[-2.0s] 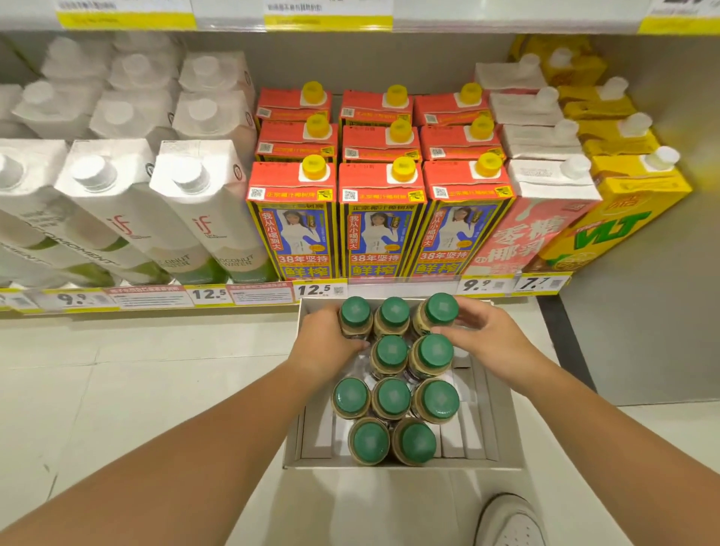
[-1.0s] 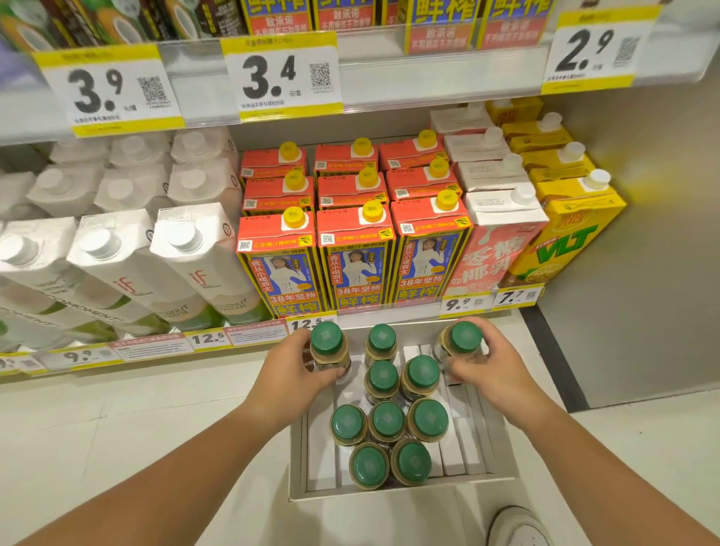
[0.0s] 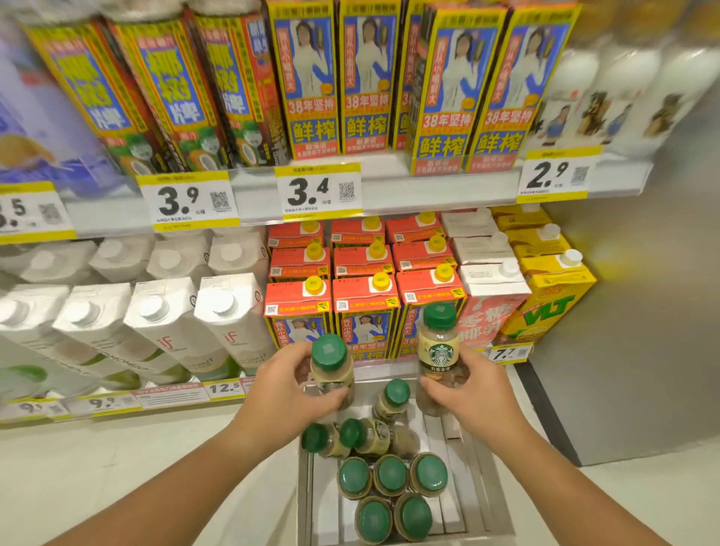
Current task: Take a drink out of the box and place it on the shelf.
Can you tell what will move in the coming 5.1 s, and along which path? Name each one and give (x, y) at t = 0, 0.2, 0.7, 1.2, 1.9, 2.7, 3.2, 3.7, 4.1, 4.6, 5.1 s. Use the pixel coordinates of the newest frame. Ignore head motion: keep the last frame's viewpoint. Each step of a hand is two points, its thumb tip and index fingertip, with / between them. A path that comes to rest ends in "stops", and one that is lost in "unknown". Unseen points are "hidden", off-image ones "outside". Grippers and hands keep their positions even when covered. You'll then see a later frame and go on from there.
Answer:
green-capped Starbucks latte bottle: (332, 374) (347, 315) hidden hidden outside outside outside outside stops
green-capped Starbucks latte bottle: (438, 358) (484, 287) hidden outside outside outside outside outside stops
left hand: (346, 394)/(335, 358) (364, 339)/(355, 293) unknown
right hand: (422, 384)/(431, 362) (453, 316)/(470, 285) unknown

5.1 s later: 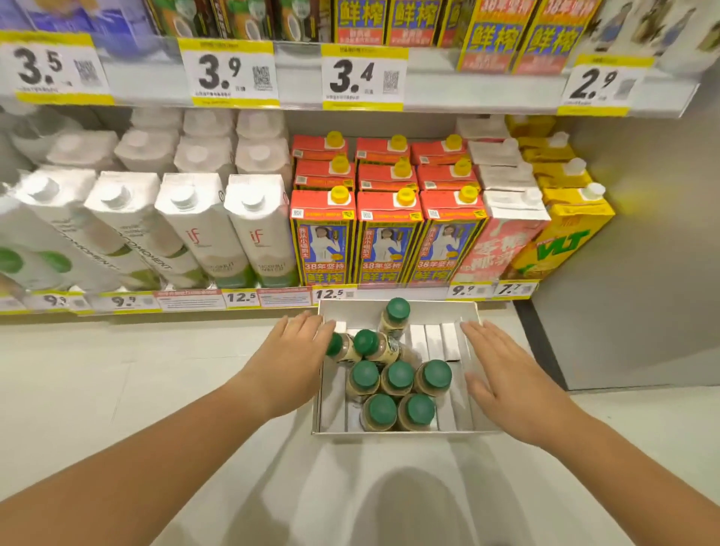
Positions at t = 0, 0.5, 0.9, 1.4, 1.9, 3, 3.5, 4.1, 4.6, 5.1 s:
green-capped Starbucks latte bottle: (342, 347) (349, 350) (354, 337) (358, 324) (373, 233) hidden hidden hidden outside outside
green-capped Starbucks latte bottle: (433, 378) (437, 377) (443, 369) (437, 361) (521, 221) hidden hidden hidden outside outside
left hand: (305, 382)/(323, 334) (346, 359)/(342, 342) (367, 355)/(358, 326) (356, 337)/(357, 321) (386, 264)/(378, 208) unknown
right hand: (466, 368)/(462, 317) (429, 404)/(421, 368) (434, 397)/(433, 363) (424, 394)/(427, 361) (481, 271)/(496, 214) unknown

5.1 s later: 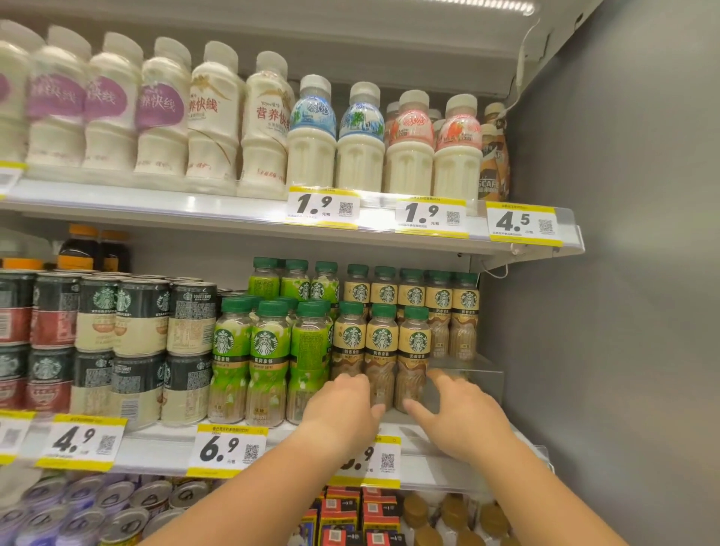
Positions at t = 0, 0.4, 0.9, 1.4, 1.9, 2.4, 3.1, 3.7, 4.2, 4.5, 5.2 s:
green-capped Starbucks latte bottle: outside outside outside outside outside outside outside outside (378, 374) (444, 355) (436, 375)
green-capped Starbucks latte bottle: outside outside outside outside outside outside outside outside (478, 406) (502, 366) (500, 384)
left hand: (380, 400)/(362, 392) (365, 503)/(349, 437) outside outside outside outside outside outside (383, 346)/(389, 337) (456, 327)/(428, 311) (453, 418)/(417, 402)
right hand: (405, 394)/(429, 367) (385, 477)/(409, 406) outside outside outside outside outside outside (466, 398)/(474, 374) (492, 354)/(501, 348) (487, 413)/(512, 396)

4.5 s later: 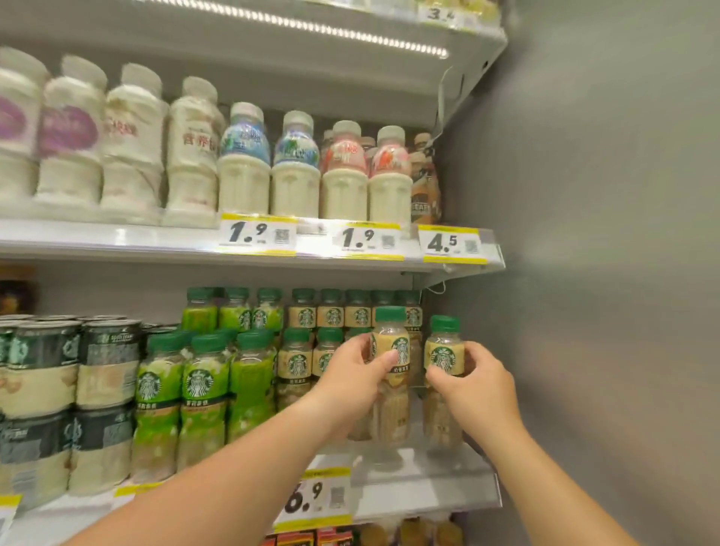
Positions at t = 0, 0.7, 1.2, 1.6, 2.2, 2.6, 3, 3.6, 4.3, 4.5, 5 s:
green-capped Starbucks latte bottle: (390, 375) (384, 395) (394, 387) (394, 381) (395, 380) stops
green-capped Starbucks latte bottle: (443, 381) (444, 397) (432, 388) (426, 383) stops
left hand: (398, 346)/(373, 332) (402, 438)/(367, 425) (400, 427)/(383, 428) (394, 414)/(380, 406) (393, 419)/(381, 416) (392, 454)/(370, 410) outside/(315, 534) outside unknown
right hand: (433, 370)/(441, 363) (434, 429)/(457, 408) (422, 417)/(431, 415) (421, 409)/(430, 404) (423, 404)/(442, 393) (418, 440)/(433, 396) outside/(415, 514) outside outside outside outside

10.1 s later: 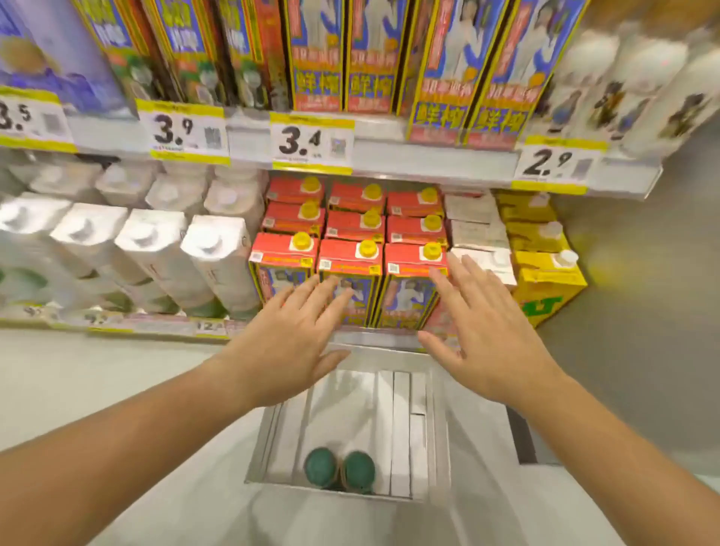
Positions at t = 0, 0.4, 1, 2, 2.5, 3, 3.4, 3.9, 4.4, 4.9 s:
green-capped Starbucks latte bottle: (322, 468) (322, 468) (320, 434) (344, 350) hidden hidden hidden hidden hidden hidden
green-capped Starbucks latte bottle: (358, 472) (358, 472) (350, 447) (392, 351) hidden hidden hidden hidden hidden outside
left hand: (348, 351)/(340, 296) (289, 440)/(305, 397) (326, 459)/(329, 435) (357, 375)/(359, 325) outside unknown
right hand: (420, 331)/(432, 272) (384, 445)/(378, 394) (348, 474)/(341, 444) (379, 367)/(386, 327) outside unknown

